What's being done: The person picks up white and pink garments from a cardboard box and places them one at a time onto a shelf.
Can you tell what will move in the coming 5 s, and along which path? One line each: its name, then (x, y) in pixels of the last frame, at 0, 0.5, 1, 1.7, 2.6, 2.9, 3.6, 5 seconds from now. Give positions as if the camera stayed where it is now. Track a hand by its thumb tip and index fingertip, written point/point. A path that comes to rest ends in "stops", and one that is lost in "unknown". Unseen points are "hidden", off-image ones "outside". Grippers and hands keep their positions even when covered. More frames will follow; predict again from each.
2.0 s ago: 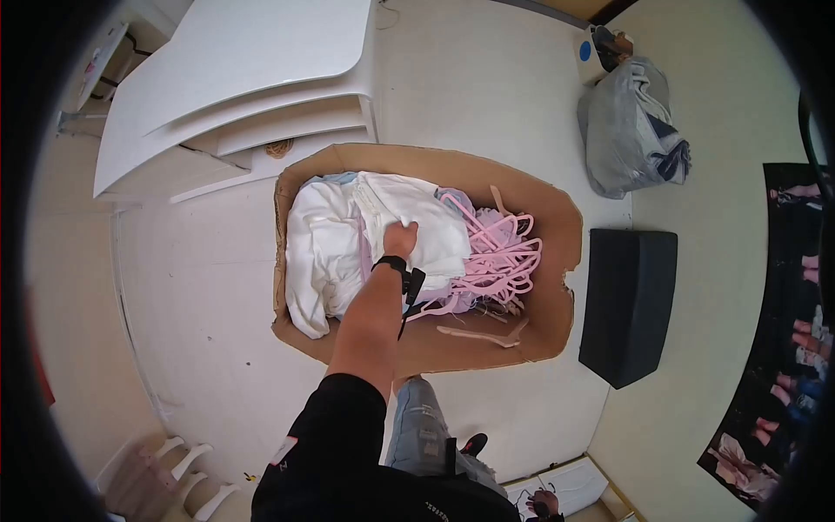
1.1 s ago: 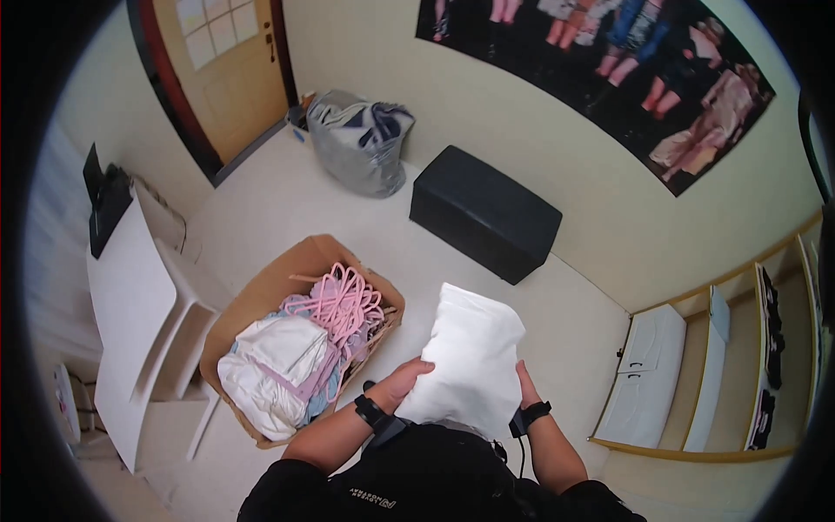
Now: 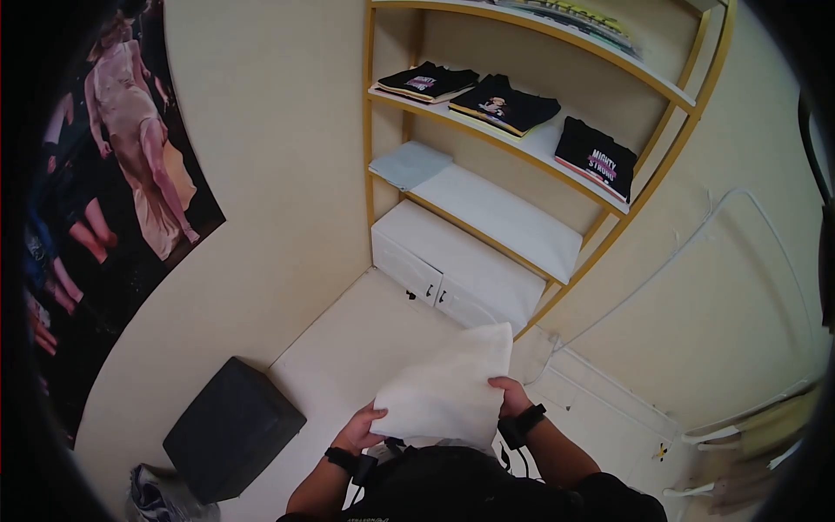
folded white garment: (447, 389) (459, 252) (466, 200) (459, 189) stops
left hand: (387, 409)/(399, 395) (420, 244)/(426, 237) (429, 209)/(418, 211) (448, 197)/(451, 186) (446, 196)/(450, 180) (428, 266)/(444, 257) (463, 387)/(459, 382) outside
right hand: (491, 380)/(474, 379) (497, 241)/(483, 240) (507, 216)/(513, 221) (458, 208)/(470, 200) (453, 309)/(464, 314) (414, 451)/(411, 449) (327, 491)/(325, 488) outside

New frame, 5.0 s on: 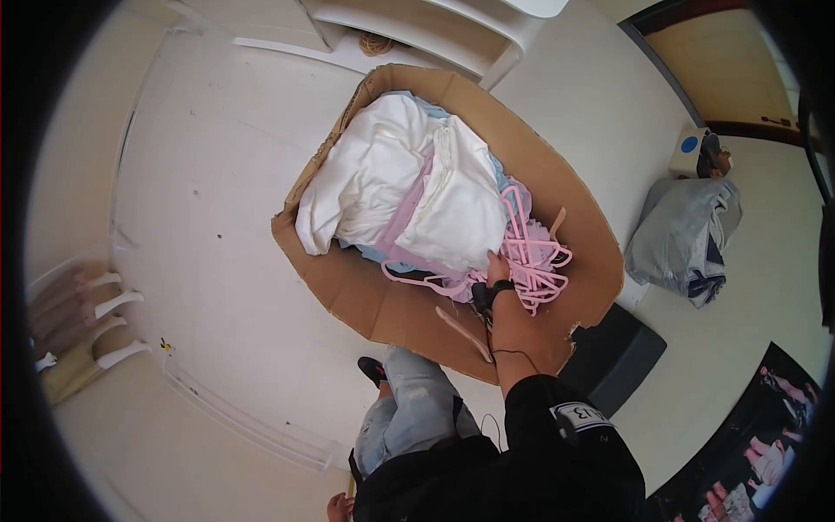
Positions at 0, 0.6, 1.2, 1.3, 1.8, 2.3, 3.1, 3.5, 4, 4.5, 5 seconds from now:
folded white shorts: (457, 202) (470, 201) (478, 258) (473, 268) (268, 503) outside outside outside outside outside outside
left hand: (345, 497)/(351, 496) (346, 486)/(347, 479) (367, 492)/(367, 484) (363, 486)/(363, 477) outside/(343, 517) outside outside outside outside outside outside
right hand: (486, 250)/(491, 252) (511, 233)/(516, 226) (501, 252)/(508, 240) (467, 281)/(476, 261) outside outside outside outside outside outside outside

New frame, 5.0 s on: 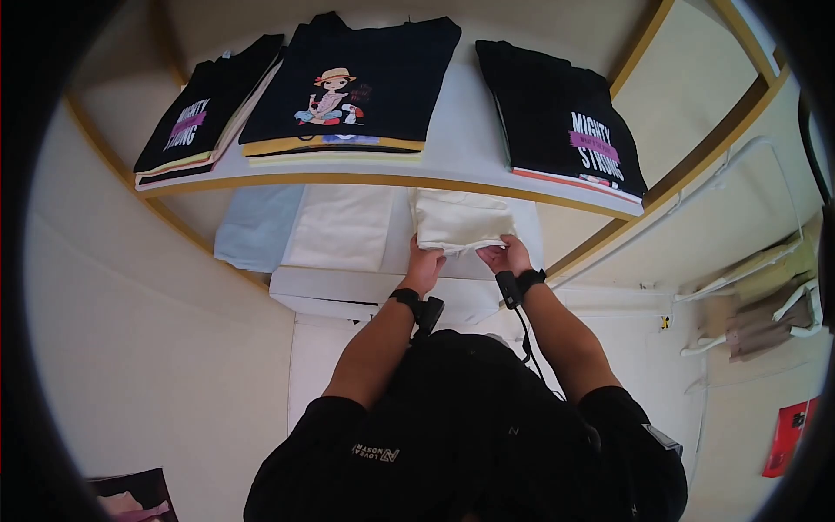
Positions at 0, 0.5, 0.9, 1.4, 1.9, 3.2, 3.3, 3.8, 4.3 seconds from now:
folded white shorts: (463, 221) (466, 235) (458, 241) (456, 237) (457, 238) (456, 253) (457, 254) (469, 240) (469, 240)
left hand: (445, 248)/(434, 231) (427, 246)/(424, 252) (426, 265)/(410, 248) (435, 288)/(442, 248) (425, 275)/(440, 241) (423, 276)/(438, 248) (428, 275)/(443, 247) (444, 272)/(454, 234) (444, 287)/(452, 247)
right hand: (501, 235)/(490, 235) (496, 280)/(490, 282) (497, 271)/(507, 246) (472, 280)/(474, 250) (467, 283)/(473, 247) (466, 217)/(476, 210) (466, 216)/(473, 209) (487, 277)/(488, 245) (488, 274)/(499, 250)

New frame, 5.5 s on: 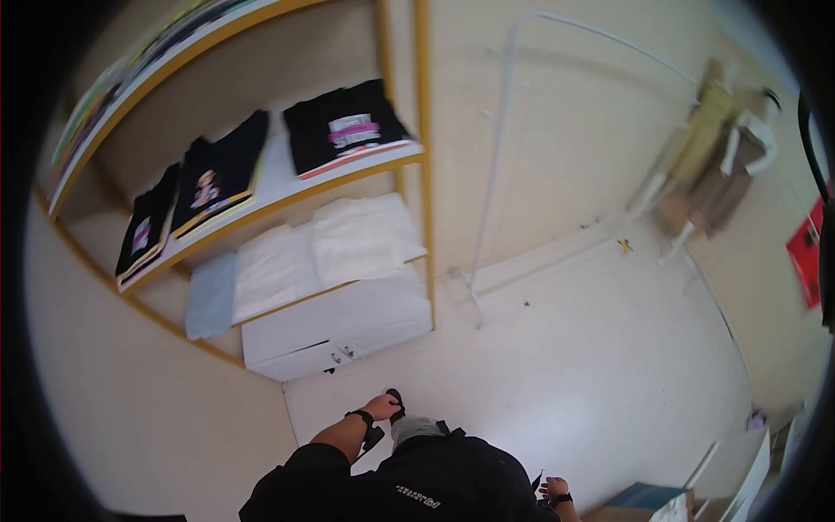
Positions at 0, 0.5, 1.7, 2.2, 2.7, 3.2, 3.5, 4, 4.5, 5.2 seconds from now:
white elastic-waist shorts: hidden outside outside outside outside hidden outside (614, 489) (563, 504) (463, 518)
left hand: (397, 408)/(393, 403) (457, 417)/(452, 413) (669, 445)/(663, 438) (677, 439)/(670, 435) (685, 421)/(680, 416) (705, 474)/(700, 477) (692, 512)/(684, 517) (636, 515)/(621, 521) outside outside
right hand: (546, 478)/(546, 478) outside outside outside outside unknown

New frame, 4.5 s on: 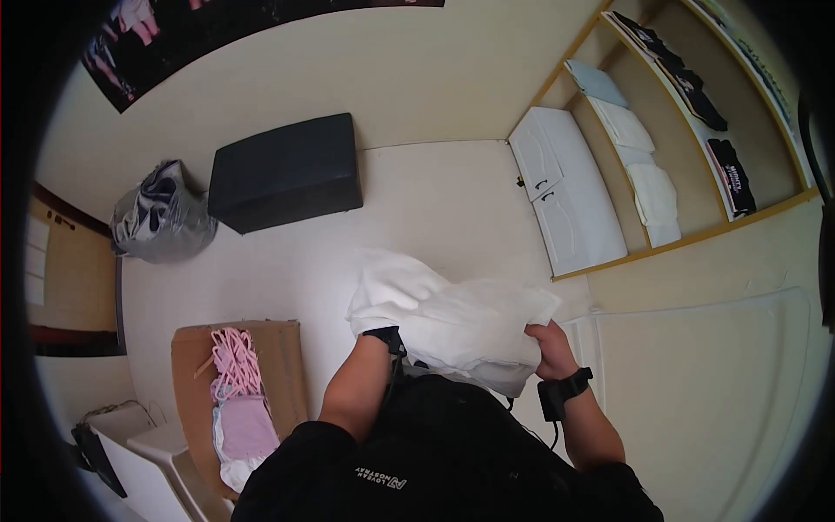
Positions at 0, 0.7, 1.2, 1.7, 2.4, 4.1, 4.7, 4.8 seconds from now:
white elastic-waist shorts: (450, 320) (470, 184) (540, 144) (577, 124) (624, 140) (655, 198) stops
left hand: (426, 295)/(413, 263) (421, 178)/(429, 162) (478, 109)/(481, 116) (541, 90)/(547, 104) (613, 105)/(620, 113) (461, 199)/(452, 208) (386, 338)/(387, 340) (394, 390)/(396, 390)
right hand: (526, 328)/(517, 304) (511, 158)/(498, 149) (584, 138)/(574, 130) (596, 116)/(588, 112) (649, 145)/(643, 145) (570, 279)/(568, 279) (508, 216)/(509, 221) (479, 209)/(480, 213)

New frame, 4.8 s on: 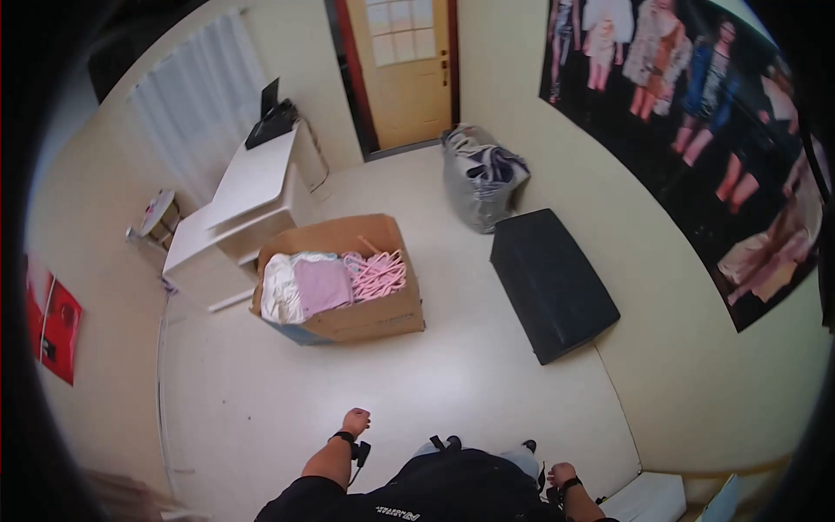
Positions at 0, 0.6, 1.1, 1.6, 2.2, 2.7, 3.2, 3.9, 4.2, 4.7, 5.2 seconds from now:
folded pink garment: (324, 284) (324, 284) (324, 284) (324, 284) (317, 274) (309, 257) (363, 264) (552, 377) (594, 411) (628, 447) outside
left hand: (369, 415)/(370, 417) (370, 473)/(372, 478) (291, 326)/(293, 327) (306, 290)/(302, 292) (306, 283)/(305, 287) (309, 255)/(306, 256) (336, 276)/(337, 274) (468, 367)/(492, 362) (570, 372)/(596, 364) (653, 419)/(641, 440) (657, 500)/(638, 507)
right hand: (552, 467)/(549, 469) (504, 388)/(505, 390) (436, 308)/(437, 310) (370, 311)/(373, 313) (366, 325)/(370, 329) (355, 310)/(360, 312) (356, 265)/(356, 270) (522, 381)/(534, 378) (561, 424)/(582, 418) (637, 471)/(637, 466) outside

